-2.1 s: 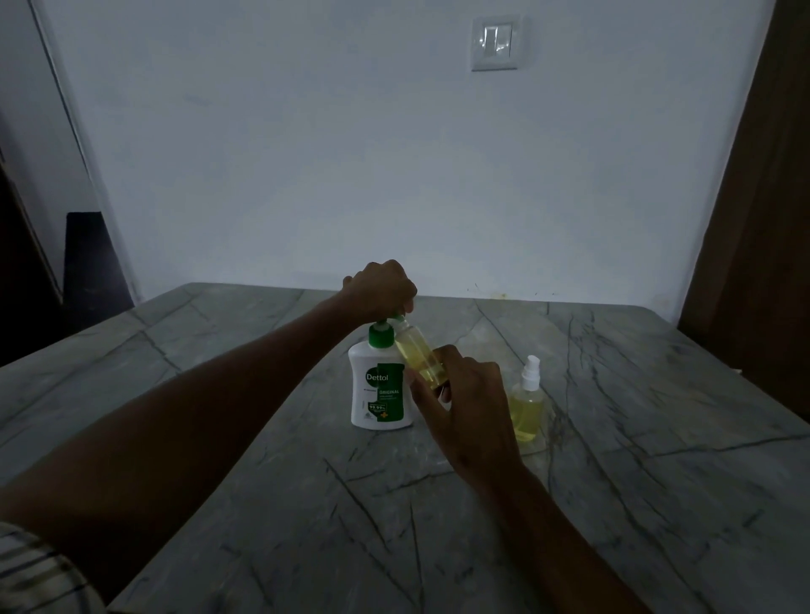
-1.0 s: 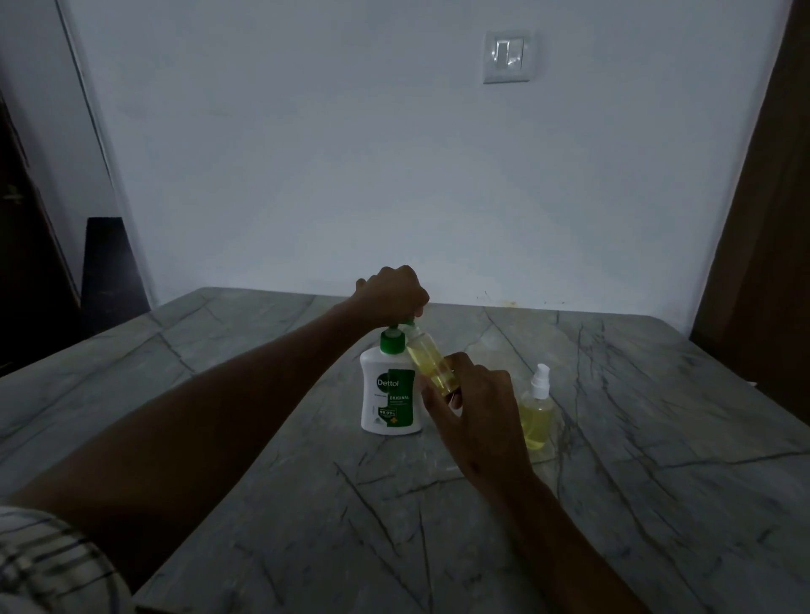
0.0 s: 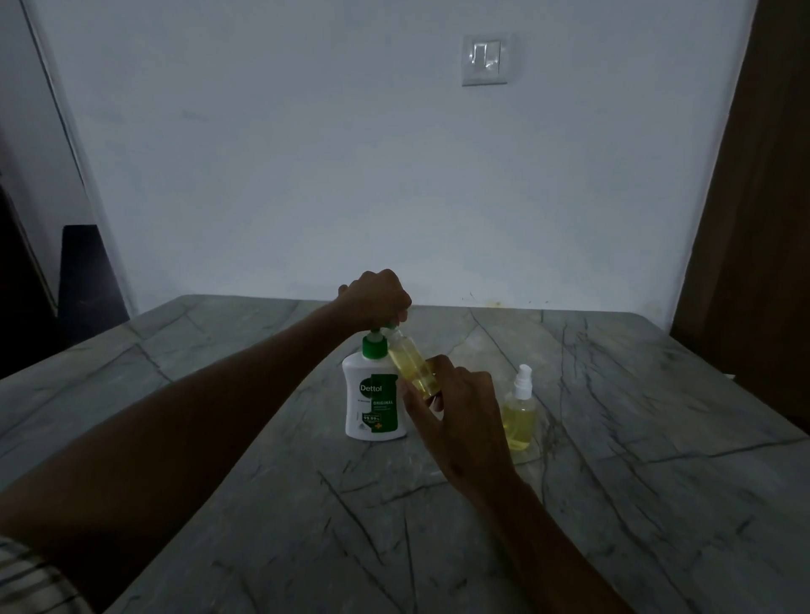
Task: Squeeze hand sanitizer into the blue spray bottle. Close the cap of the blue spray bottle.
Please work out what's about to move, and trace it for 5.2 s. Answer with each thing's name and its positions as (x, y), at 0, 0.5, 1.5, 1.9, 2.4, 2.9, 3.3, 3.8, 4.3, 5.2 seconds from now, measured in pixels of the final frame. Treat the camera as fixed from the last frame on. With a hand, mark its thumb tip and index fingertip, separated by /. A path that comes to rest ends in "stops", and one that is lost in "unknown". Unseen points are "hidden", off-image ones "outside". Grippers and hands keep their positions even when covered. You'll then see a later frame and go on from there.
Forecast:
small clear bottle of yellow liquid (blue spray bottle body): (413, 365) (415, 369) (413, 367) (423, 362) (426, 364) (424, 364) (423, 362) (408, 509) (415, 529) (412, 536)
left hand: (401, 311)/(401, 319) (404, 314)/(400, 319) (407, 315)/(402, 318) (394, 301)/(394, 308) (391, 283)/(393, 295) (359, 354)/(359, 340) (403, 435)/(384, 395) (417, 537)/(406, 502) (424, 551)/(414, 522) (428, 557)/(411, 507)
right hand: (405, 382)/(419, 375) (403, 385)/(419, 379) (404, 384)/(419, 379) (413, 378)/(425, 370) (413, 384)/(427, 369) (411, 380)/(429, 367) (408, 383)/(425, 368) (402, 536)/(410, 476) (404, 564)/(409, 504) (498, 470)/(458, 428)

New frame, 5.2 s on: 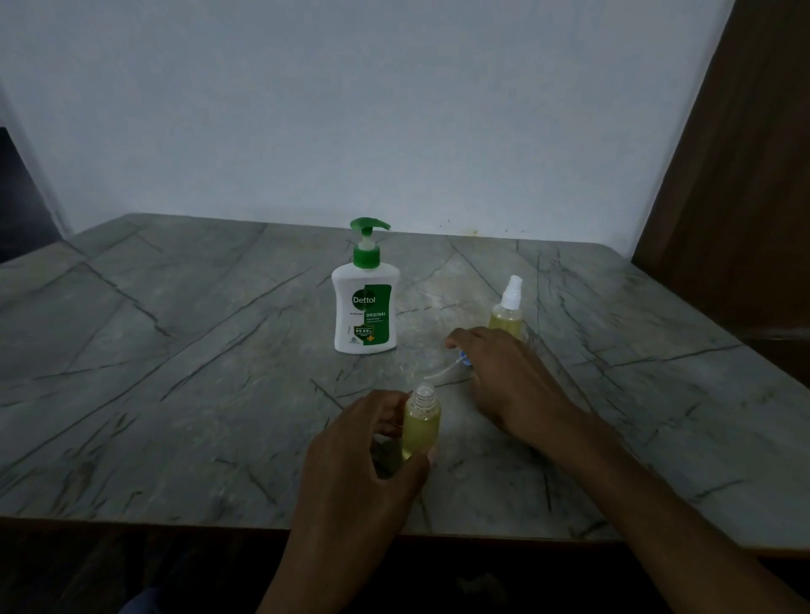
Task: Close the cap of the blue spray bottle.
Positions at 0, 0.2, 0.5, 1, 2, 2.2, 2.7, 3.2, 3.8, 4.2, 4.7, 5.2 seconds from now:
blue spray cap with dip tube: (466, 360) (466, 363) (477, 368) (549, 425) (445, 350) (418, 366) (420, 390) (418, 387) (422, 381) (421, 390) (421, 402) (426, 393)
left hand: (436, 443)/(418, 403) (438, 446)/(420, 403) (437, 447)/(419, 407) (439, 441)/(424, 412) (436, 440)/(421, 417) (435, 440)/(421, 409) (437, 441)/(418, 412) (430, 439)/(420, 436) (433, 445)/(420, 417) (428, 441)/(419, 420) stops
right hand: (486, 376)/(449, 340) (491, 376)/(454, 348) (479, 377)/(472, 367) (535, 450)/(538, 414) (444, 366)/(421, 347) (419, 379)/(396, 364) (424, 397)/(403, 382) (406, 407)/(413, 396) (390, 406)/(429, 379) (428, 385)/(404, 365) (388, 388)/(448, 373) (431, 383)/(413, 374)

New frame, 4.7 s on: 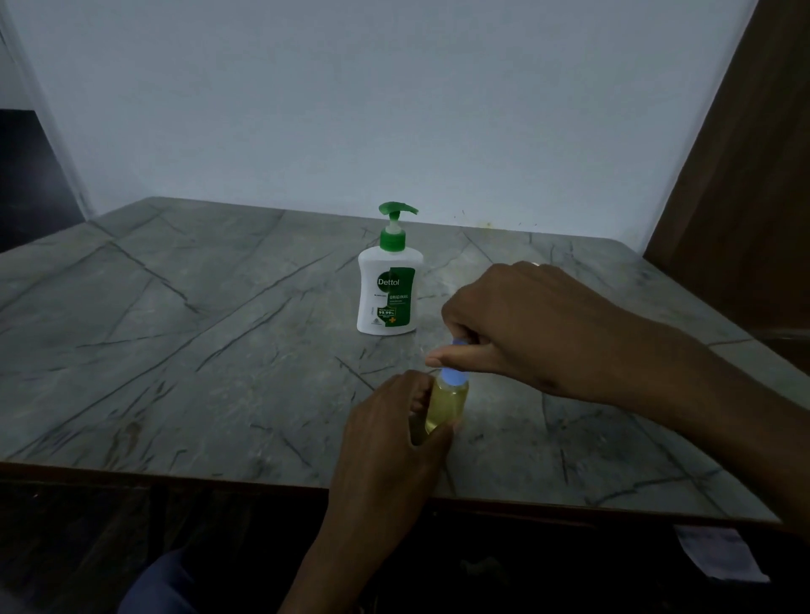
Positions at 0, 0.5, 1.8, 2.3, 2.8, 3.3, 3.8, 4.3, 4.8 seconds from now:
small clear bottle of yellow liquid (blue spray bottle body): (445, 405) (446, 405) (444, 405) (444, 405) (443, 405) (475, 349) (482, 311) (483, 306) (477, 303)
blue spray cap with dip tube: (454, 368) (456, 363) (450, 363) (452, 358) (448, 360) (481, 311) (488, 277) (487, 273) (480, 269)
white-capped spray bottle of yellow liquid: (528, 277) (528, 277) (528, 277) (528, 277) (528, 277) (528, 277) (528, 277) (526, 302) (505, 297)
left hand: (454, 414)/(445, 394) (448, 417)/(440, 399) (451, 420)/(432, 389) (451, 414)/(438, 393) (444, 427)/(443, 397) (466, 363)/(461, 359) (477, 323)/(470, 317) (478, 316)/(472, 312) (474, 321)/(463, 295)
right hand: (421, 357)/(478, 344) (459, 356)/(441, 347) (442, 375)/(438, 374) (435, 380)/(439, 367) (447, 422)/(456, 403) (491, 363)/(501, 354) (548, 354)/(552, 345) (512, 325)/(529, 314) (498, 319)/(514, 303)

